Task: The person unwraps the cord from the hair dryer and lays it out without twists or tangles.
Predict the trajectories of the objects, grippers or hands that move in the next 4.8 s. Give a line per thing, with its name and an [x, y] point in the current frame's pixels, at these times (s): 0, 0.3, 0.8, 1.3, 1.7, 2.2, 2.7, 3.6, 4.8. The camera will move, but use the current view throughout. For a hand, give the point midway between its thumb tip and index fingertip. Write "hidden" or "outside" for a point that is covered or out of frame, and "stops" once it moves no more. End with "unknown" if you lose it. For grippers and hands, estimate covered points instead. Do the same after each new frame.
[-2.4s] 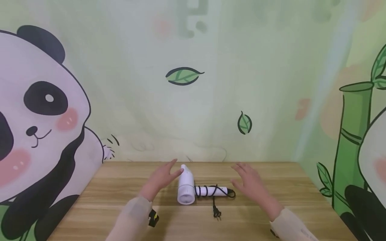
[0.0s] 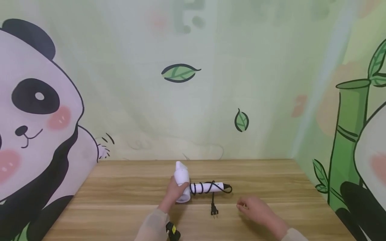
white hair dryer: [185, 183] [186, 178] [184, 169] [180, 158] [178, 152] [179, 152] [181, 153] [183, 160] [175, 151]
black power cord with plug: [210, 187] [213, 182] [213, 173] [210, 161] [208, 158] [210, 158] [213, 160] [215, 169] [202, 165]
left hand: [182, 176] [182, 170] [181, 163] [175, 154] [173, 148] [174, 147] [175, 148] [179, 152] [170, 145]
right hand: [232, 200] [230, 200] [232, 200] [232, 199] [233, 182] [229, 156] [221, 159] [225, 146] [225, 180]

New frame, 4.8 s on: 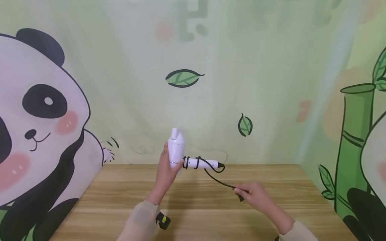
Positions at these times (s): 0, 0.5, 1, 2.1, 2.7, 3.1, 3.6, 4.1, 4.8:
white hair dryer: [179, 155] [172, 154] [175, 157] [185, 165] [181, 160] [166, 153] [159, 152] [157, 152] [167, 157]
black power cord with plug: [206, 169] [204, 164] [207, 167] [210, 178] [210, 169] [210, 161] [201, 160] [200, 162] [213, 172]
left hand: [174, 149] [168, 151] [170, 152] [179, 156] [176, 152] [162, 149] [155, 150] [153, 150] [162, 151]
right hand: [228, 185] [227, 196] [230, 192] [252, 160] [256, 149] [258, 163] [256, 178] [251, 186] [255, 184]

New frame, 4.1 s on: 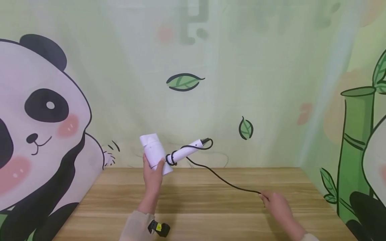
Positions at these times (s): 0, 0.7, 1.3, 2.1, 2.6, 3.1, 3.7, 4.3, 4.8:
white hair dryer: [157, 155] [168, 160] [167, 164] [153, 157] [148, 158] [156, 160] [159, 165] [152, 162] [136, 156]
black power cord with plug: [201, 165] [214, 175] [214, 175] [213, 169] [210, 169] [215, 171] [224, 175] [225, 171] [222, 169]
left hand: [154, 153] [163, 154] [163, 156] [150, 152] [145, 154] [152, 154] [156, 158] [149, 156] [134, 152]
right hand: [252, 190] [257, 188] [268, 172] [280, 168] [280, 178] [283, 184] [289, 170] [297, 159] [300, 166]

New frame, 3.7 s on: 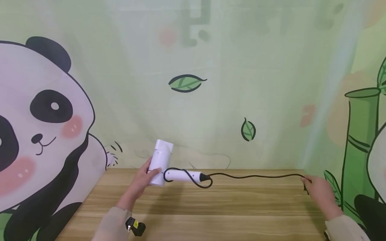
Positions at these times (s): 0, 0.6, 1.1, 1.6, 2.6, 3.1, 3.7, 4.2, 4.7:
white hair dryer: [161, 166] [154, 163] [139, 157] [136, 158] [134, 163] [111, 157] [101, 165] [111, 169] [128, 173]
black power cord with plug: [226, 176] [227, 172] [224, 170] [220, 174] [225, 192] [236, 181] [237, 189] [237, 198] [244, 199]
left hand: [158, 159] [151, 156] [136, 153] [134, 152] [134, 156] [112, 152] [103, 160] [112, 163] [129, 165]
right hand: [291, 172] [300, 161] [303, 168] [298, 188] [308, 188] [312, 190] [316, 194] [317, 185] [317, 170]

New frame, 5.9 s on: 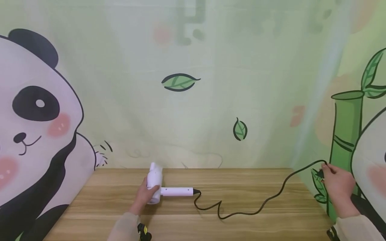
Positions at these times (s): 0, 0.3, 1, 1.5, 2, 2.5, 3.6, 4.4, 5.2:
white hair dryer: [156, 184] [156, 184] [170, 187] [173, 187] stops
black power cord with plug: [253, 214] [253, 210] [256, 206] [269, 194] [255, 211] [233, 209] [235, 211] stops
left hand: [155, 176] [156, 176] [166, 179] [169, 178] [162, 175] [139, 178] [135, 184] [137, 188] [141, 188]
right hand: [313, 161] [310, 162] [312, 164] [329, 151] [280, 151] [235, 162] [158, 217] [155, 219] [164, 209]

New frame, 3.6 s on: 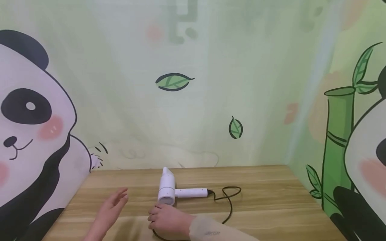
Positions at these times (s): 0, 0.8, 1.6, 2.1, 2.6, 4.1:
black power cord with plug: [231, 209] [230, 210] [229, 211] [229, 211] [229, 211] [248, 214]
left hand: [131, 185] [133, 189] [137, 189] [152, 182] [170, 180] [173, 187]
right hand: [154, 218] [152, 219] [160, 210] [231, 190] [239, 190] [251, 192]

